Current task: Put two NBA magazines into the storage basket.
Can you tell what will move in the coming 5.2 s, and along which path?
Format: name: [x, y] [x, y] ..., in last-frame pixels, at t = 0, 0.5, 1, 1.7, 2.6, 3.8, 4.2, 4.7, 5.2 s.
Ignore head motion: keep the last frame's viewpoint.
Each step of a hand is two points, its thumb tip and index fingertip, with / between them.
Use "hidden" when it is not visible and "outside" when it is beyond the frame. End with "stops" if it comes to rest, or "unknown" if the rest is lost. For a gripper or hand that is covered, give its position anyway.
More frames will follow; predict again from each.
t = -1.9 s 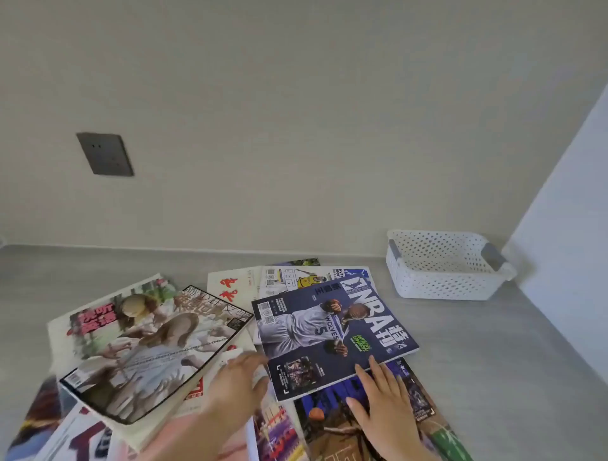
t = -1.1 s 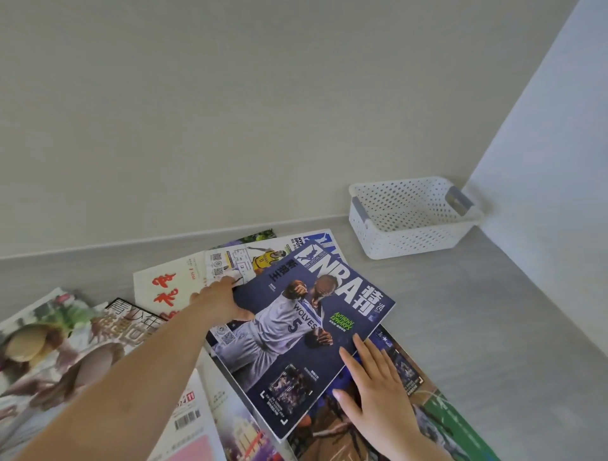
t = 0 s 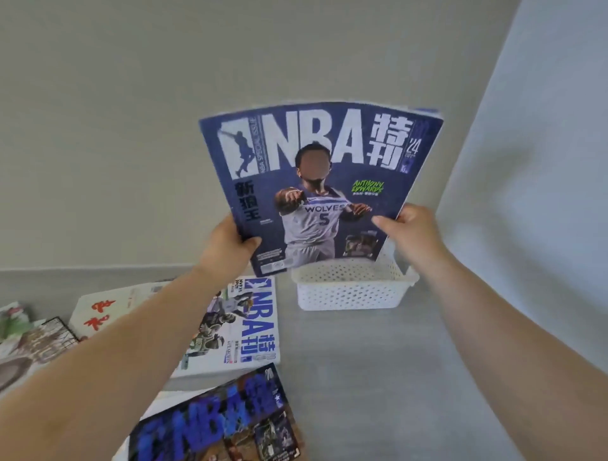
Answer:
navy NBA magazine with Wolves player cover: [318, 185] [357, 190] [350, 209] stops
dark NBA magazine with green court cover: [219, 430] [219, 430] [219, 430] [219, 430] outside [294, 235] [351, 185] [371, 191] [349, 211]
left hand: [256, 237]/[256, 215] [309, 221]/[307, 211] [303, 230]/[303, 225] [263, 262]/[265, 264] outside/[137, 430] [208, 227]/[201, 201] [296, 180]/[298, 167] [327, 180]/[333, 169] [311, 200]/[308, 193]
right hand: [370, 217]/[367, 212] [392, 215]/[390, 210] [380, 226]/[381, 225] [385, 245]/[387, 232] outside/[249, 410] [354, 237]/[350, 226] [402, 180]/[400, 168] [413, 195]/[415, 181] [389, 212]/[387, 202]

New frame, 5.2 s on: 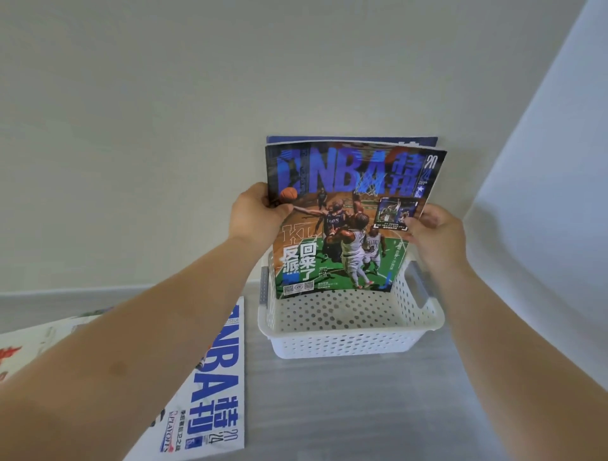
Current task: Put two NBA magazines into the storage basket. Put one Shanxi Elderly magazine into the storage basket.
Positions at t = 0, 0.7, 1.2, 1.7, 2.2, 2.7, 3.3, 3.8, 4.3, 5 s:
dark NBA magazine with green court cover: [347, 221] [345, 217] [275, 325] [275, 325] [275, 325] [275, 325] [275, 325] [275, 325] [275, 325] hidden
Shanxi Elderly magazine with pink lake cover: outside outside outside outside outside outside [235, 407] [353, 170] [350, 232] [346, 220]
left hand: [290, 203]/[286, 192] [280, 217]/[262, 220] outside outside outside outside outside [227, 122]/[234, 87] [285, 198]/[288, 180] [269, 219]/[265, 210]
right hand: [404, 219]/[402, 203] [399, 241]/[408, 217] [329, 434]/[332, 392] outside outside outside outside [441, 209]/[435, 190] [403, 258]/[401, 246] [390, 243]/[402, 208]

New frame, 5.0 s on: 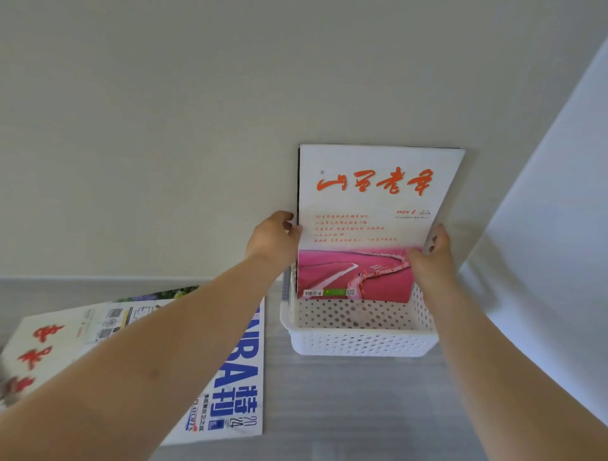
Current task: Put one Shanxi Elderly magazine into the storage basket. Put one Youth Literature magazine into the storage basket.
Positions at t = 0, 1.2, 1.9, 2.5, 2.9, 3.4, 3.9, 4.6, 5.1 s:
Shanxi Elderly magazine with pink lake cover: [366, 226] [380, 156] stops
Youth Literature magazine with chained girl cover: outside outside outside outside [71, 365] [360, 216] [363, 250] [358, 243] [301, 303]
left hand: [295, 221]/[290, 212] outside outside outside outside [276, 238]/[299, 220] [295, 250]/[305, 247] [297, 240]/[286, 226] [78, 433]/[99, 416]
right hand: [409, 250]/[422, 217] outside outside outside [163, 420]/[140, 410] [418, 242]/[408, 220] [396, 270]/[393, 252] [388, 257]/[402, 236] [275, 377]/[278, 330]

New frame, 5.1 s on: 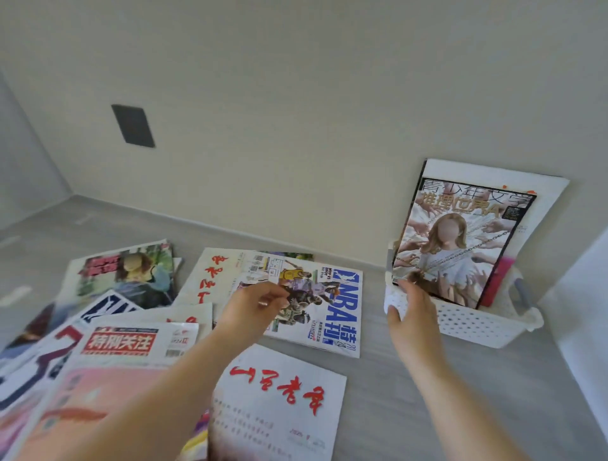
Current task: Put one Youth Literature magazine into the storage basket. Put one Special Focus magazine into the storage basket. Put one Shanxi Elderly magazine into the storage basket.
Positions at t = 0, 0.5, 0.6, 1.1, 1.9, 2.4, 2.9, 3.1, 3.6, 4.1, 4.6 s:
Special Focus magazine with peach field cover: [100, 399] [100, 399] [89, 431] [89, 380] [446, 209] [461, 243] stops
Shanxi Elderly magazine with red flags cover: [185, 318] [185, 318] [185, 318] [185, 318] [185, 318] [185, 318] [185, 318] [185, 318] [185, 318] [185, 318] [116, 401]
left hand: [280, 298]/[288, 294] [102, 374]/[80, 343] [101, 373]/[83, 338] [91, 307]/[99, 303] [386, 182]/[384, 178] [418, 218]/[415, 220] [416, 216]/[407, 221] [407, 221]/[401, 227] [237, 338]/[242, 341] [119, 424]/[68, 379] [71, 375]/[74, 367]
right hand: [390, 306]/[394, 279] outside/[156, 402] outside/[154, 405] [161, 400]/[195, 367] [495, 246]/[490, 253] [492, 271]/[492, 269] [489, 264]/[491, 257] [494, 266]/[499, 260] [355, 384]/[370, 353] [178, 440]/[216, 395] [178, 426]/[202, 404]

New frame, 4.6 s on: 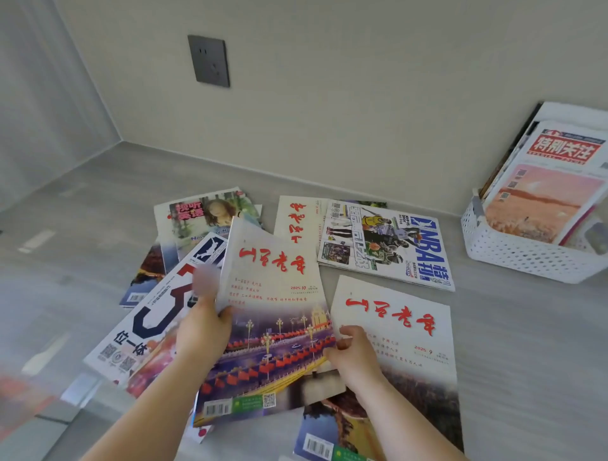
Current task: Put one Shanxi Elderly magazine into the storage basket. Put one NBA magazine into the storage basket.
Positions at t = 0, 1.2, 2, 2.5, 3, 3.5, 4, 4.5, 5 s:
Shanxi Elderly magazine with red flags cover: [269, 323] [601, 140] [556, 185] [554, 187] [532, 185] stops
white NBA magazine with large 3 cover: [157, 323] [157, 323] [157, 323] [157, 323] [157, 323] [213, 337] [217, 333] [297, 248] [510, 162]
left hand: [226, 302]/[223, 296] [521, 152]/[518, 139] [505, 172]/[502, 169] [497, 176]/[487, 174] [299, 287]/[307, 282] [178, 310]/[151, 281] [159, 297]/[153, 286] [222, 237]/[221, 218] [445, 156]/[451, 142]
right hand: [323, 343]/[334, 327] outside [590, 215]/[592, 208] [590, 215]/[604, 198] [469, 250]/[463, 237] [244, 341]/[251, 306] [270, 308]/[274, 300] [355, 226]/[356, 214] outside

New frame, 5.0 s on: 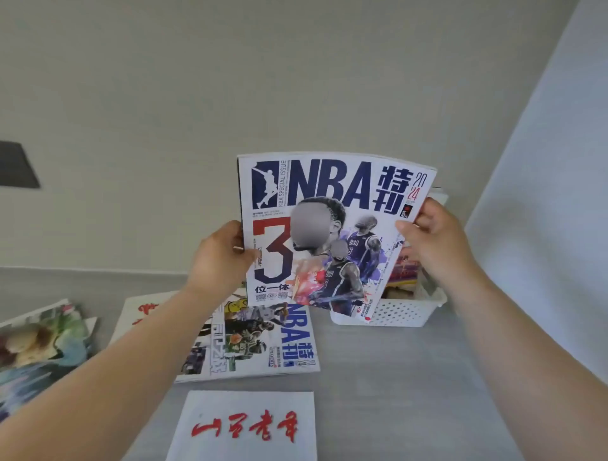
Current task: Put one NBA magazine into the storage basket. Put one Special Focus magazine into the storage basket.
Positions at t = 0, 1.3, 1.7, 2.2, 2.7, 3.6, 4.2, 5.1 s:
white NBA magazine with large 3 cover: [328, 236] [380, 250] stops
Special Focus magazine with red and blue cover: outside outside outside outside outside outside outside [390, 231]
left hand: [253, 248]/[257, 234] [341, 245]/[336, 234] [345, 243]/[333, 237] [307, 281]/[298, 263] outside outside outside [350, 233]/[350, 229]
right hand: [394, 217]/[393, 206] [435, 232]/[437, 221] [422, 241]/[420, 223] [418, 253]/[430, 234] [227, 447]/[233, 399] outside/[109, 446] [162, 417]/[150, 409] [434, 236]/[429, 223]

